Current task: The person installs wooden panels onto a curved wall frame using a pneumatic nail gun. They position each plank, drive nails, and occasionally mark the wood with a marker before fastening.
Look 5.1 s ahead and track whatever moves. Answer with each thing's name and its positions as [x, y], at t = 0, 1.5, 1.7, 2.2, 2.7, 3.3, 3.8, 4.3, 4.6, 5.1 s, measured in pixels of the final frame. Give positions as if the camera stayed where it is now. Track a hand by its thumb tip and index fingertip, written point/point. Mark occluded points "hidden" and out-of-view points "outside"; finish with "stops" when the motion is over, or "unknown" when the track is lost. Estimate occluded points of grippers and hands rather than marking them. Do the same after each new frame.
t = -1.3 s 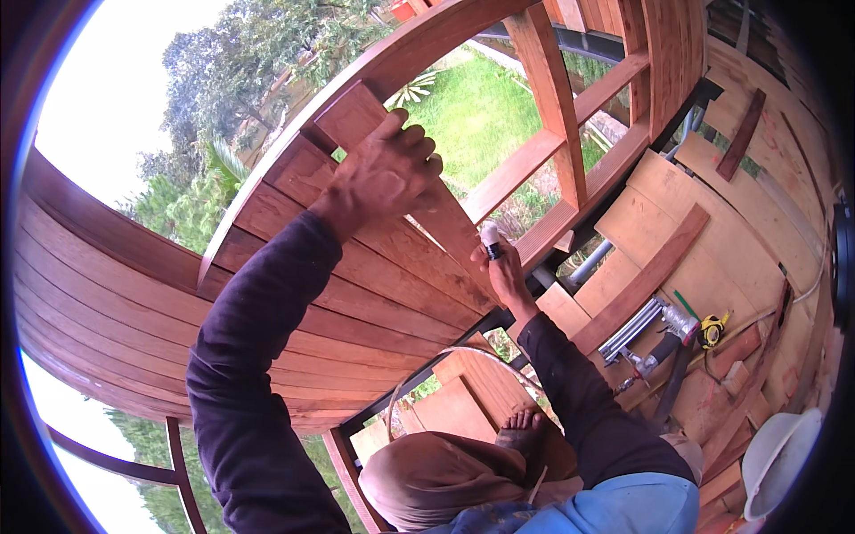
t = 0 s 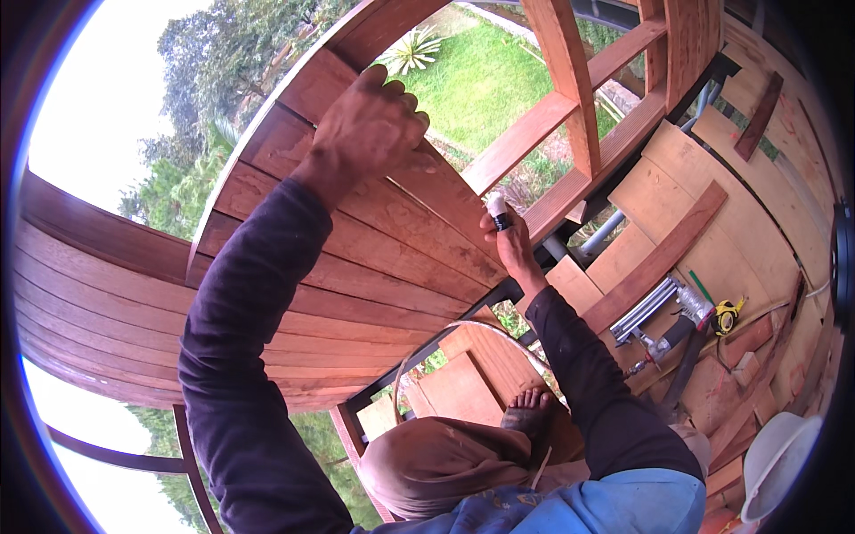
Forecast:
reddish-brown wooden plank: [422, 176] [433, 187] [428, 180] [426, 179] [427, 178] [435, 188] [429, 187] [436, 178] stops
left hand: [426, 160]/[404, 128] [425, 151]/[402, 129] [426, 159]/[407, 128] [424, 164]/[405, 130] [422, 165]/[407, 127] [422, 155]/[416, 136] [396, 173]/[403, 163] [432, 165]/[424, 128] [433, 138]/[410, 121] [429, 143]/[405, 126]
right hand: [496, 204]/[485, 215] [506, 205]/[491, 218] [507, 203]/[491, 219] [505, 204]/[494, 218] [505, 202]/[493, 221] [517, 217]/[499, 234] [513, 212]/[493, 219] [505, 222]/[498, 211] [506, 217]/[495, 206] [512, 212]/[495, 206]

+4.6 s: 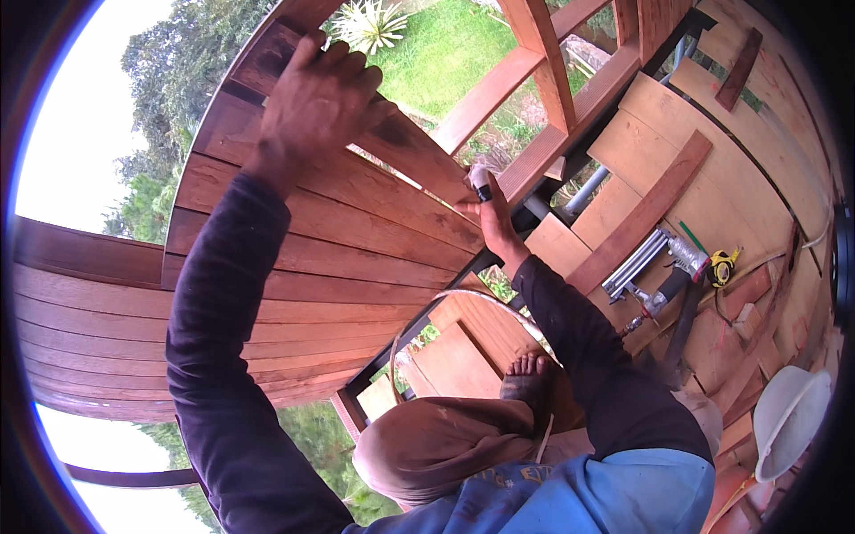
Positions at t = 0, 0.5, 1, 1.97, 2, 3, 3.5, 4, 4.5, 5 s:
left hand: [389, 101]/[364, 87] [386, 107]/[359, 92] [385, 109]/[357, 92] [385, 116]/[352, 102] [386, 116]/[351, 102] [342, 19]/[362, 40] [369, 91]/[340, 90] [381, 105]/[352, 90] [387, 102]/[356, 89] [388, 107]/[353, 90]
right hand: [481, 178]/[469, 169] [487, 172]/[470, 168] [486, 166]/[467, 171] [481, 172]/[465, 175] [480, 170]/[464, 174] [470, 159]/[463, 177] [474, 162]/[464, 176] [476, 154]/[470, 180] [474, 154]/[466, 180] [472, 163]/[460, 167]

